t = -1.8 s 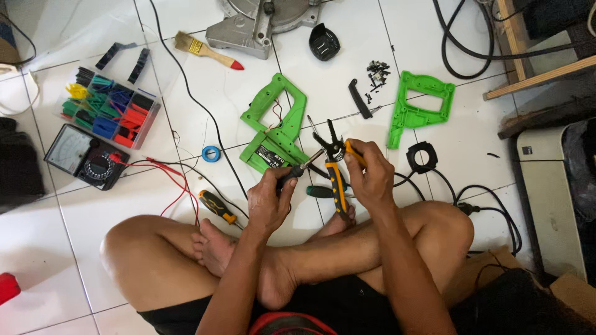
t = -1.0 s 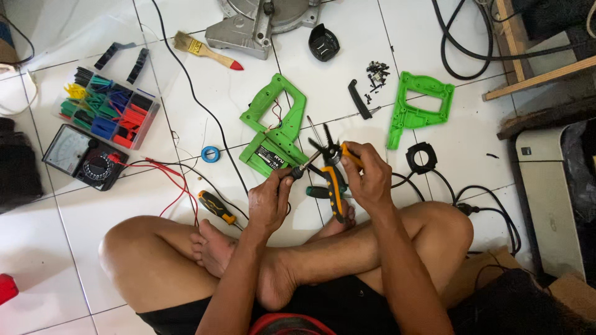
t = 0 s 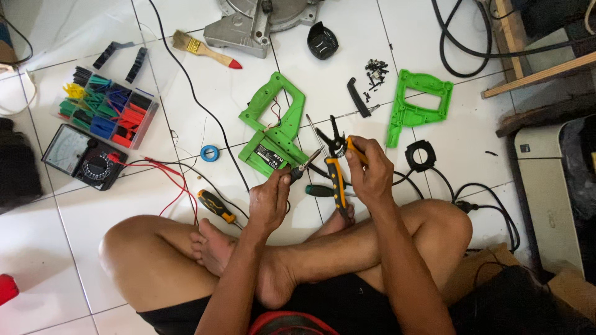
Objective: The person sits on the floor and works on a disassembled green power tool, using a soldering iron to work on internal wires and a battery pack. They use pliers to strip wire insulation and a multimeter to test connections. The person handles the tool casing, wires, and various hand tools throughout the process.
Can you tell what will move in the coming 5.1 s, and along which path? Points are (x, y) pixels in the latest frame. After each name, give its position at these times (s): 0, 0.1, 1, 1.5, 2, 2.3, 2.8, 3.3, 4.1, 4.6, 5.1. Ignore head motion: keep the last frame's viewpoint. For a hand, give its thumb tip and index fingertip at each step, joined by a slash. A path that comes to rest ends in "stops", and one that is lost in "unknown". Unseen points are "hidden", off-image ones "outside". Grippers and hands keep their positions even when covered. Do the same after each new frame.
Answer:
black soldering iron: (295, 174) (295, 174) (295, 172) (293, 171) (291, 172) (290, 171) (280, 168) (258, 156) (367, 121) (329, 117) (305, 125)
yellow and black wire stripper pliers: (339, 151) (335, 157) (334, 158) (333, 156) (340, 151) (336, 154) (356, 136) (351, 140) (344, 132) stops
blue solder wire spool: (210, 154) (210, 154) (210, 154) (210, 154) (210, 154) (210, 154) (210, 154) (210, 154) (210, 154) (203, 143) (249, 129)
left hand: (284, 177)/(292, 176) (284, 177)/(292, 176) (294, 179)/(291, 172) (295, 178)/(285, 171) (292, 178)/(282, 174) (291, 177)/(281, 174) (283, 171)/(270, 169) (262, 163)/(251, 158) (256, 147)/(243, 134) (214, 137)/(211, 133) (255, 121)/(252, 122)
right hand: (349, 147)/(350, 139) (345, 151)/(347, 142) (344, 154)/(345, 143) (344, 152)/(344, 143) (352, 148)/(352, 140) (348, 150)/(348, 142) (367, 136)/(372, 130) (362, 136)/(365, 129) (357, 138)/(361, 127) (336, 124)/(339, 115) (309, 132)/(309, 118)

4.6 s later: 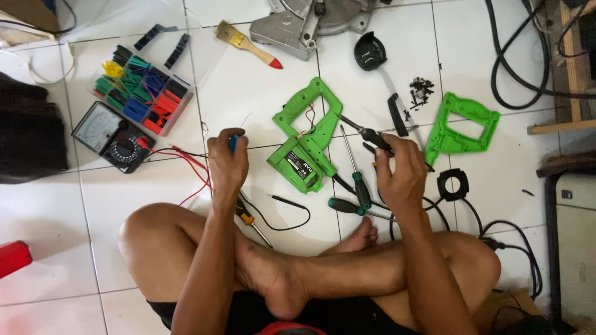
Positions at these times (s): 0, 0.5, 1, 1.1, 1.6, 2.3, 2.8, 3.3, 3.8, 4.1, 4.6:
black soldering iron: (372, 137) (345, 142) (339, 153) (336, 151) stops
blue solder wire spool: (233, 142) (281, 134) (283, 139) stops
left hand: (246, 139)/(244, 134) (291, 128)/(287, 129) (294, 131)/(287, 133) stops
right hand: (378, 146)/(383, 137) (348, 149)/(350, 135) (344, 161)/(346, 150) (341, 161)/(344, 151) stops

